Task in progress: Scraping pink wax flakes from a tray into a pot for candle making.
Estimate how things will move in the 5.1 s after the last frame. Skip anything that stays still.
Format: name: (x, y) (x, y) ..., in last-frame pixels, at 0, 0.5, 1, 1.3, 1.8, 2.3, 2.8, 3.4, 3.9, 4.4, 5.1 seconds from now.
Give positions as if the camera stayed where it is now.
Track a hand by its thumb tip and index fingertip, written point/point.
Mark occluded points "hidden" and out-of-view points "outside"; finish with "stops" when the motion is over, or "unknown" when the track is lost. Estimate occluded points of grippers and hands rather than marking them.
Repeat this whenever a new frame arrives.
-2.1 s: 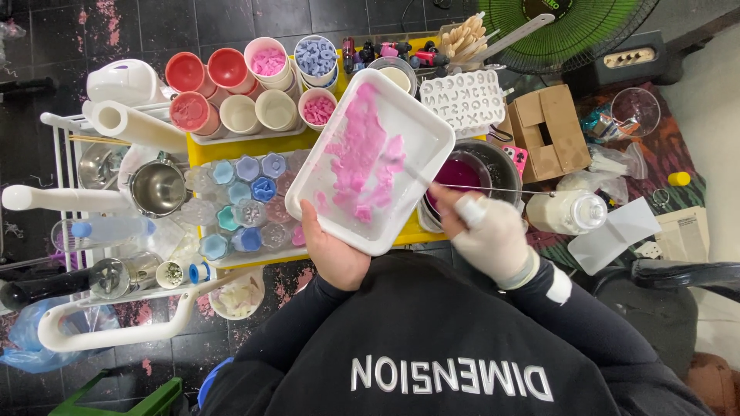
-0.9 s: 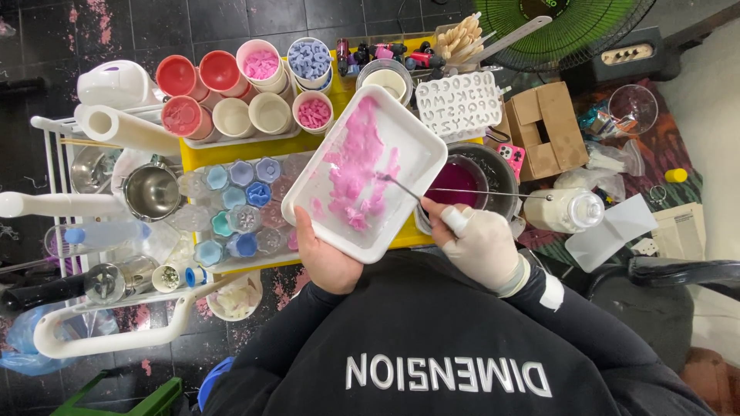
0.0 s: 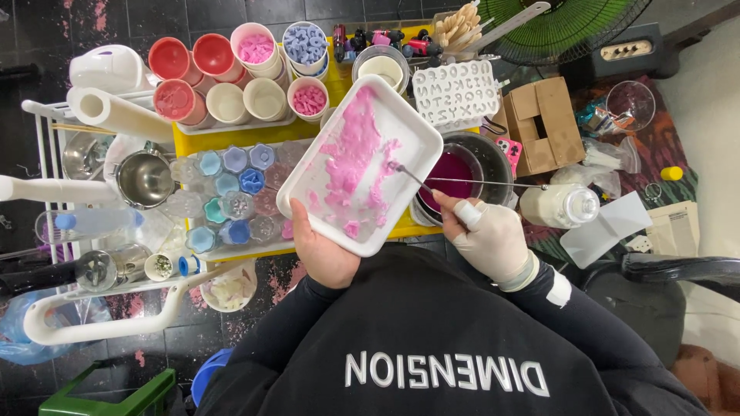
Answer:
white plastic tray with pink wax: (361, 165) (373, 163) (370, 170) (376, 162) (371, 166) (363, 166) (364, 167) (366, 164) (374, 160) (376, 163) (379, 173)
metal spoon: (417, 180) (414, 194) (411, 193) (427, 179) (402, 205) (426, 181) (423, 177) (414, 194) (416, 201) (416, 202) (413, 219)
left hand: (292, 200)/(319, 166) (300, 199)/(329, 168) (300, 200)/(328, 169) (300, 199)/(328, 167) (299, 196)/(328, 164) (291, 197)/(319, 164) (293, 200)/(321, 169) (294, 196)/(321, 165) (303, 192)/(330, 162) (306, 188)/(330, 159) (311, 190)/(337, 166)
right hand: (446, 215)/(437, 192) (435, 232)/(420, 210) (442, 221)/(432, 199) (447, 216)/(436, 195) (437, 232)/(425, 212) (457, 215)/(448, 192) (458, 211)/(448, 188) (451, 221)/(440, 198) (453, 225)/(439, 204) (456, 225)/(442, 203) (454, 242)/(437, 227)

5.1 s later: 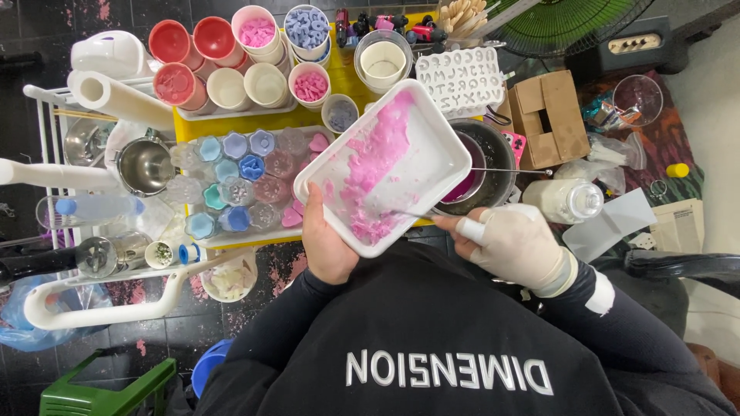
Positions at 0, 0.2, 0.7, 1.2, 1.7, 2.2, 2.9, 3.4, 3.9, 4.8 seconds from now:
white plastic tray with pink wax: (383, 168) (385, 168) (404, 164) (413, 164) (408, 158) (407, 158) (399, 160) (402, 158) (409, 151) (398, 149)
metal spoon: (416, 215) (434, 197) (443, 208) (440, 215) (438, 208) (471, 152) (424, 177) (417, 198) (444, 158) (428, 166)
left hand: (313, 183)/(340, 159) (316, 183)/(341, 160) (333, 176)/(361, 152) (341, 176)/(368, 152) (335, 162)/(364, 142) (328, 160)/(360, 139) (327, 171)/(360, 149) (329, 171)/(365, 148) (332, 168)/(363, 143) (325, 168)/(355, 144)
right hand: (457, 239)/(441, 223) (473, 221)/(458, 201) (485, 226)/(469, 208) (484, 240)/(468, 219) (479, 238)/(463, 212) (494, 195)/(489, 172) (444, 216)/(441, 190) (439, 226)/(434, 202) (466, 198)/(464, 178) (453, 198)/(447, 181)

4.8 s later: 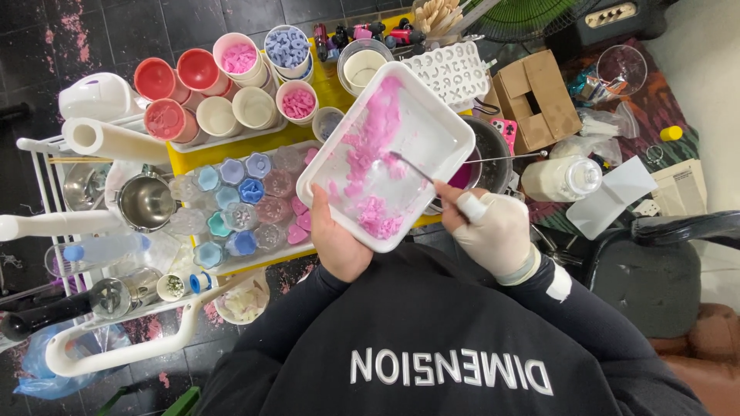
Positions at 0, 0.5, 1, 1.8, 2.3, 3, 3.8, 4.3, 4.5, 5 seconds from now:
white plastic tray with pink wax: (386, 157) (385, 154) (384, 158) (389, 167) (394, 175) (408, 180) (398, 173) (411, 177) (410, 176) (426, 191)
metal spoon: (417, 171) (407, 177) (409, 177) (392, 216) (400, 191) (399, 185) (390, 219) (388, 207) (397, 196) (390, 198)
left hand: (316, 185)/(343, 157) (314, 185)/(337, 155) (317, 186)/(343, 160) (323, 184)/(349, 159) (330, 182)/(351, 163) (336, 181)/(358, 162) (328, 178)/(357, 160) (340, 176)/(359, 159) (339, 175)/(356, 158) (340, 180)/(372, 169)
right hand: (445, 200)/(438, 184) (437, 203)/(427, 188) (440, 205)/(430, 186) (424, 236)/(406, 214) (437, 217)/(419, 193) (437, 207)/(422, 189) (431, 235)/(413, 220) (431, 228)/(417, 207) (433, 227)/(420, 210) (423, 227)/(409, 204)

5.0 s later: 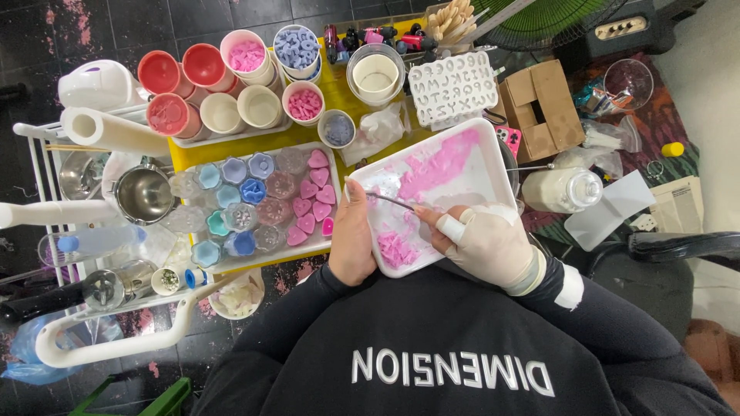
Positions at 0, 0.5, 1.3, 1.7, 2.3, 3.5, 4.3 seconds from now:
white plastic tray with pink wax: (432, 196) (420, 187) (414, 186) (416, 190) (401, 176) (403, 181) (405, 183)
metal spoon: (397, 202) (401, 208) (398, 221) (388, 205) (379, 206) (388, 203) (395, 202)
left hand: (347, 182)/(378, 172) (334, 179)/(368, 162) (324, 175)/(360, 159) (334, 176)/(365, 159) (320, 180)/(350, 157) (318, 188)/(351, 165) (318, 189)/(351, 167)
right hand: (429, 232)/(416, 209) (441, 237)/(424, 222) (441, 242)/(420, 224) (437, 227)/(413, 213) (420, 238)/(399, 214) (417, 224)/(417, 219) (424, 230)/(415, 218)

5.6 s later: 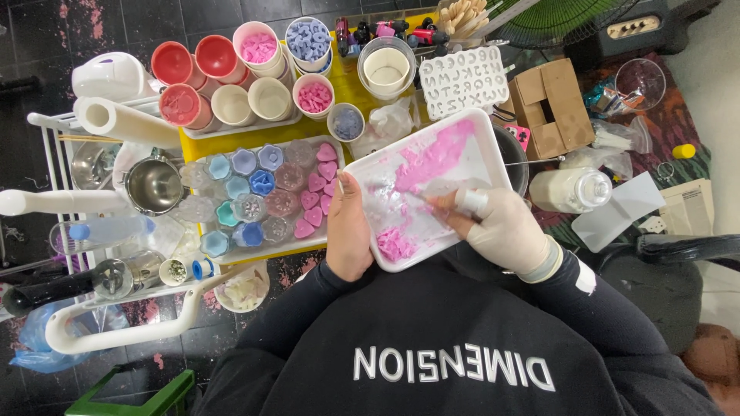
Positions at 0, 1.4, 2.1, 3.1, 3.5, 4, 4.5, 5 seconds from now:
white plastic tray with pink wax: (427, 190) (423, 188) (417, 161) (411, 155) (414, 162) (412, 165) (411, 165) (415, 157)
metal spoon: (414, 195) (402, 210) (463, 140) (407, 198) (455, 148) (407, 211) (424, 172) (410, 200)
right hand: (444, 223)/(432, 212) (438, 230)/(432, 221) (480, 175)/(478, 162) (437, 223)/(430, 210) (476, 182)/(471, 168) (432, 228)/(428, 218) (450, 206)/(445, 189) (431, 229)/(424, 216)

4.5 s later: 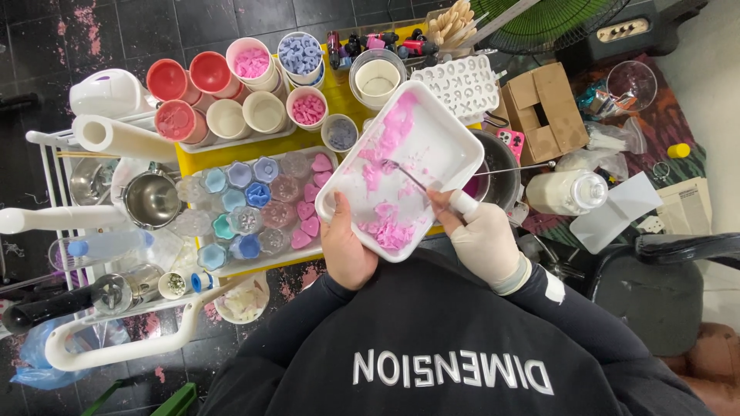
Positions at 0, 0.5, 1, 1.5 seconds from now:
metal spoon: (412, 178) (399, 206) (411, 173) (395, 200)
right hand: (438, 210)/(433, 194) (420, 234)/(413, 221) (438, 205)/(433, 193) (429, 219)/(419, 203)

